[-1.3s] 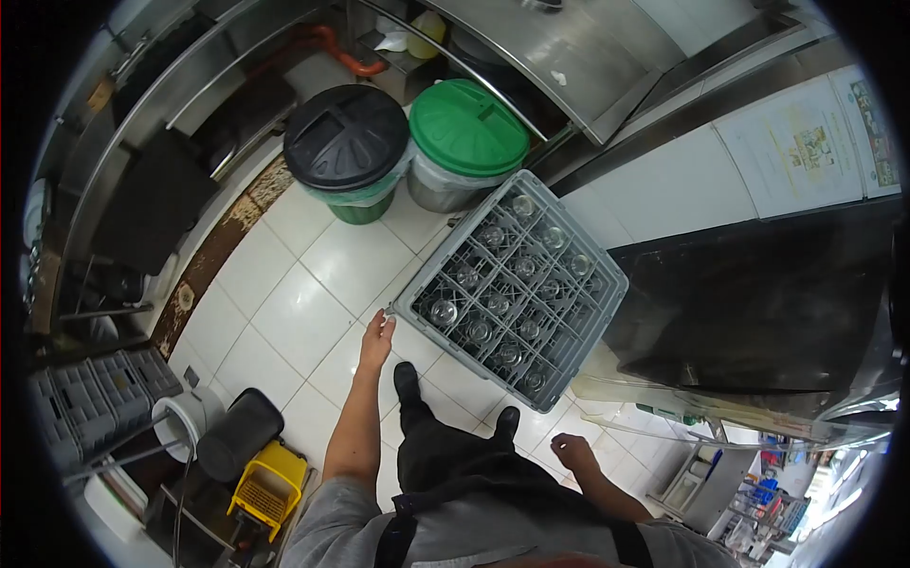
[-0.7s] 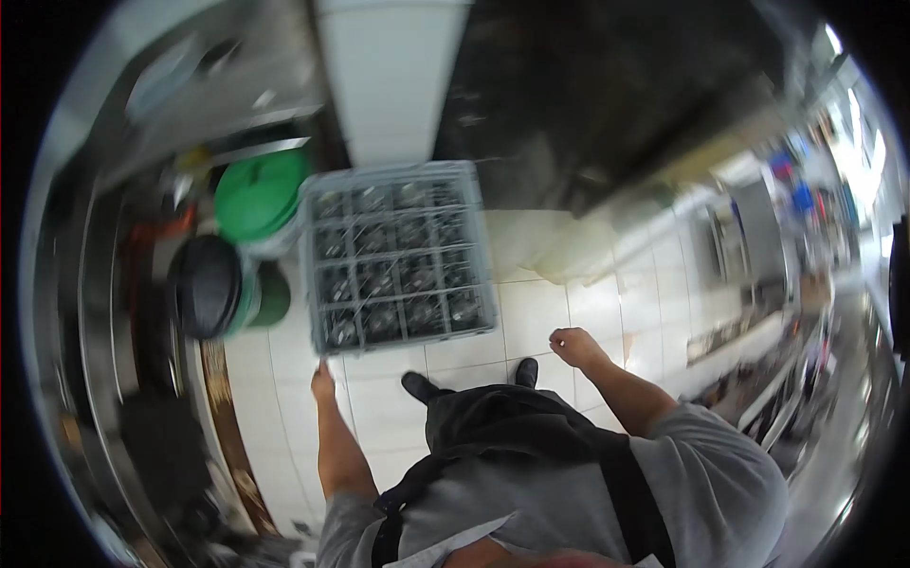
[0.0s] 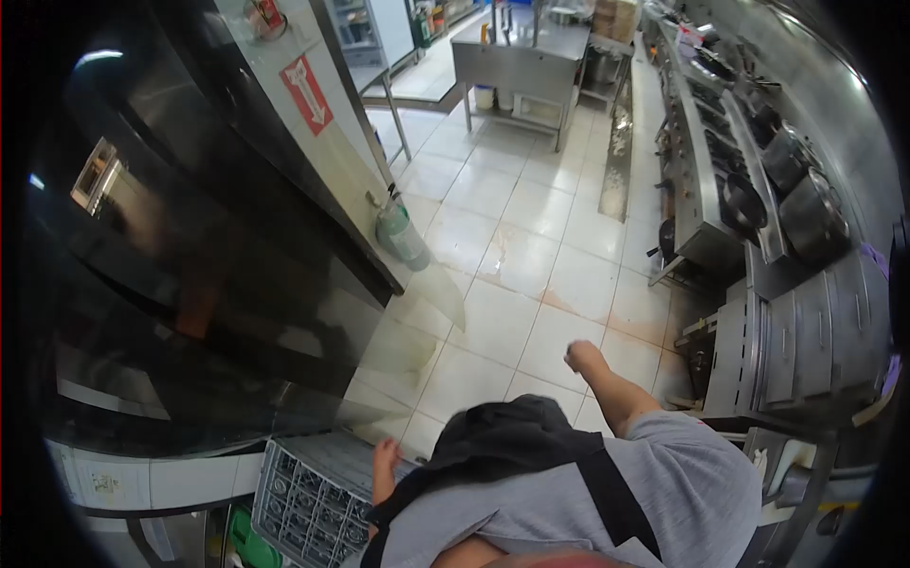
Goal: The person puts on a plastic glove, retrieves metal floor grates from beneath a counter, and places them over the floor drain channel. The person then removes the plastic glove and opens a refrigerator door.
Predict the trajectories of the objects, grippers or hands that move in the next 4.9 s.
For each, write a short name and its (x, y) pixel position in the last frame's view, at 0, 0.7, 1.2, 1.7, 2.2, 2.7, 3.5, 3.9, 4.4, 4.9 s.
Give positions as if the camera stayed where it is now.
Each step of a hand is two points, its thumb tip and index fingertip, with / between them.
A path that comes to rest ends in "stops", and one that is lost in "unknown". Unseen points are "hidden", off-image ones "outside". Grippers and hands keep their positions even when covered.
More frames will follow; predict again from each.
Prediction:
left hand: (396, 442)/(395, 439) (440, 217)/(439, 218) (421, 211)/(418, 220) (408, 119)/(406, 124) (407, 75)/(403, 79) (386, 54)/(387, 60) outside outside outside outside
right hand: (569, 357)/(571, 359) (606, 295)/(609, 302) (563, 141)/(565, 144) (500, 91)/(501, 93) (449, 43)/(451, 46) (433, 38)/(435, 40) (408, 19)/(409, 21) outside outside outside

